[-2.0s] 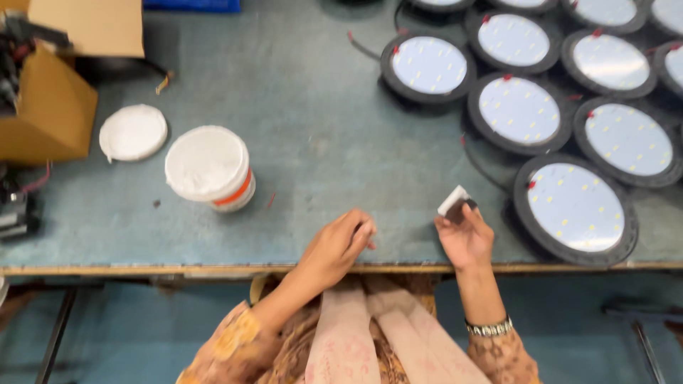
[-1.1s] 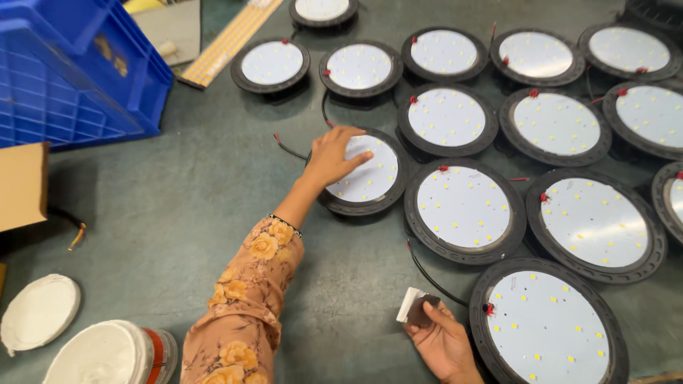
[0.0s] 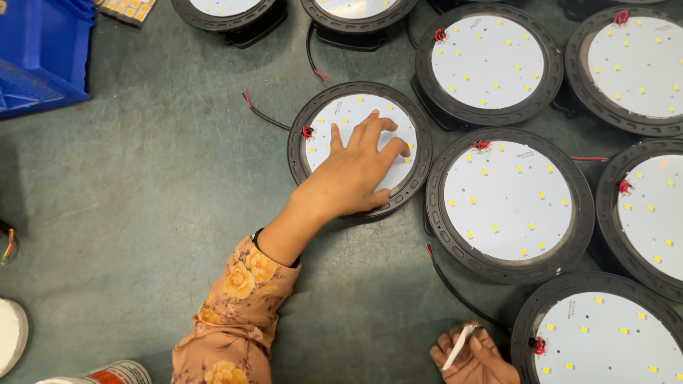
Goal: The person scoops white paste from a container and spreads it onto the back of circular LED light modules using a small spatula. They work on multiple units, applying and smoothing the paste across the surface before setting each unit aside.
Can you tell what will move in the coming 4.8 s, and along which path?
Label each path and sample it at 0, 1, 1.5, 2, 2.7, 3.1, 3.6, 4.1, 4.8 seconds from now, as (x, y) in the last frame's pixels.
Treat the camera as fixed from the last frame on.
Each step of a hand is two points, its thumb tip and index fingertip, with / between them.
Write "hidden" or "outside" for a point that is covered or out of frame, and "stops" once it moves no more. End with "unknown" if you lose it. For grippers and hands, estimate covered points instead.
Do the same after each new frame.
small flat metal spatula: (460, 347) (449, 340) hidden hidden hidden (406, 295) (434, 324) outside outside
round black lamp housing: (357, 9) (357, 9) outside outside (185, 90) (100, 175) (147, 321) outside outside
round white LED plate: (357, 3) (357, 3) outside outside (152, 107) (42, 237) outside outside hidden
left hand: (387, 193)/(401, 152) (334, 107)/(320, 93) outside (296, 23)/(331, 1) (186, 121)/(225, 101) (165, 179)/(181, 144) (207, 296)/(222, 266) outside outside
right hand: (474, 340)/(464, 325) (464, 336)/(460, 320) (435, 284)/(429, 270) (425, 277)/(418, 263) (418, 278)/(411, 265) (425, 292)/(419, 278) (460, 329)/(459, 324) outside outside

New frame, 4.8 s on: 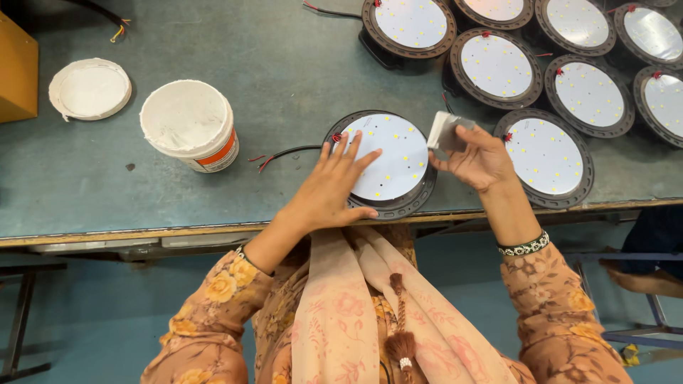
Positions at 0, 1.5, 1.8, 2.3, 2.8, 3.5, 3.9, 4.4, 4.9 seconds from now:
small flat metal spatula: (448, 132) (387, 64) (197, 90) (190, 98) (184, 104) (213, 111) (248, 85) (261, 84) (195, 59)
round white LED plate: (382, 157) (351, 95) (354, 107) (355, 98) (359, 100) (363, 90) (373, 96) stops
left hand: (378, 214)/(379, 149) (313, 56)/(340, 57) (312, 64)/(334, 57) (329, 61)/(355, 52) (323, 71)/(339, 65) (318, 98)/(331, 95) (327, 82)/(338, 79) (333, 80)/(347, 77) (338, 65)/(356, 67)
right hand: (462, 127)/(462, 121) (398, 64)/(391, 56) (239, 92)/(206, 83) (189, 141)/(179, 144) (205, 93)/(185, 92) (217, 109)/(207, 107) (246, 79)/(247, 80) (265, 75)/(259, 72) (213, 50)/(194, 45)

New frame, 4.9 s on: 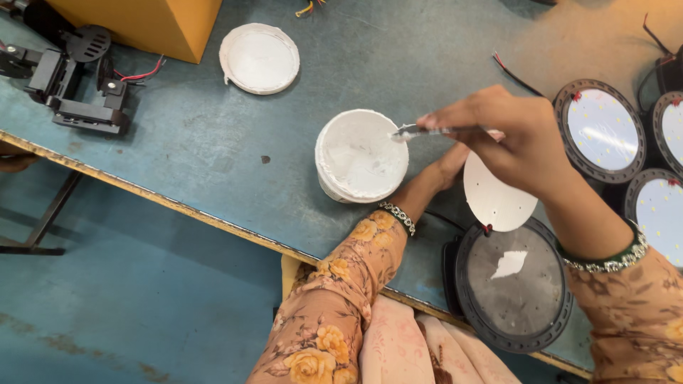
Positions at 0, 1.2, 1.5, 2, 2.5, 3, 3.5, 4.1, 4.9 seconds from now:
small flat metal spatula: (425, 131) (507, 245) (512, 272) (485, 257) (532, 291) (533, 265) (521, 239) (518, 275) (517, 246)
round white LED plate: (501, 181) (479, 176) (476, 178) (471, 175) stops
left hand: (489, 135)/(502, 142) (470, 140)/(482, 148) (467, 141)/(480, 149) (449, 138)/(467, 153) (448, 137)/(465, 153) (451, 141)/(465, 152) (451, 138)/(464, 150) (444, 139)/(461, 155) (446, 140)/(462, 154)
right hand: (449, 132)/(437, 121) (524, 267)/(508, 251) (532, 288)/(516, 271) (502, 285)/(486, 261) (565, 306)/(544, 296) (536, 295)/(529, 272) (548, 255)/(525, 243) (531, 301)/(524, 284) (544, 261)/(524, 250)

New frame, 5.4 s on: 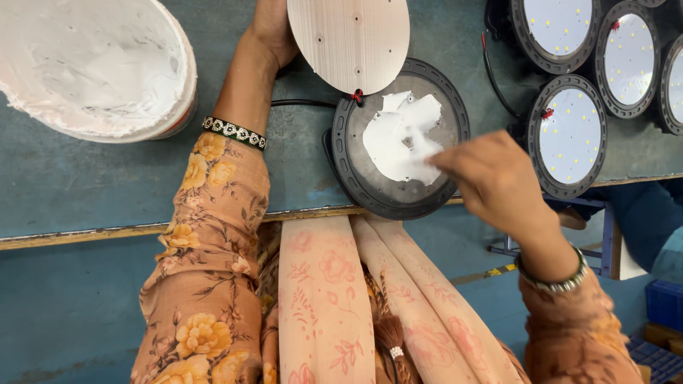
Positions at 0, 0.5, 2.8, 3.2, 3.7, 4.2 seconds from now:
small flat metal spatula: (427, 160) (423, 174) (473, 122) (465, 114) (371, 22) (384, 72)
right hand: (452, 169)/(433, 161) (447, 175)/(426, 166) (494, 125)/(483, 136) (477, 120)/(476, 111) (406, 49)/(391, 28) (410, 104)/(386, 87)

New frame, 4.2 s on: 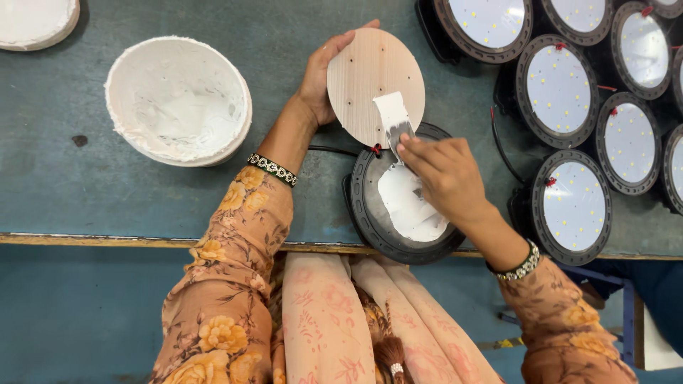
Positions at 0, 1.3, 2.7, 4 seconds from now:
small flat metal spatula: (401, 137) hidden (396, 59) (368, 54)
round white LED plate: (376, 87) (409, 94) (380, 85) (380, 85)
left hand: (350, 34)/(380, 24) (371, 66)/(365, 43) (353, 25)/(381, 40) (348, 14)/(392, 32)
right hand: (421, 163)/(402, 149) (229, 138)/(186, 141) (429, 79)/(419, 57) (390, 61)/(378, 49)

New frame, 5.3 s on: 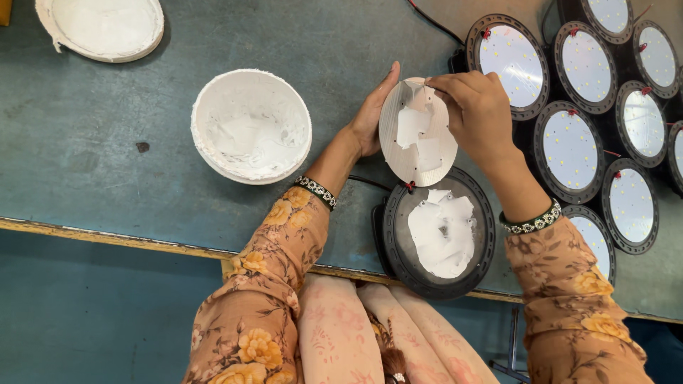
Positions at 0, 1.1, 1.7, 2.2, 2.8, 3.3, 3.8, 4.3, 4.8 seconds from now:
small flat metal spatula: (420, 87) (454, 102) (432, 114) (466, 139) (461, 152) (490, 169) (437, 125) (444, 134) (398, 119)
left hand: (393, 65)/(434, 87) (401, 69)/(437, 83) (396, 69)/(433, 85) (406, 75)/(435, 85) (403, 81)/(435, 90) (404, 85)/(436, 95) (400, 80)/(432, 91) (404, 80)/(433, 90) (391, 70)/(430, 82)
right hand: (442, 92)/(430, 83) (468, 104)/(466, 93) (443, 121)/(441, 112) (486, 149)/(476, 140) (483, 157)/(469, 161) (510, 171)/(497, 172) (453, 131)/(449, 122) (450, 139)/(449, 129) (411, 130)/(404, 121)

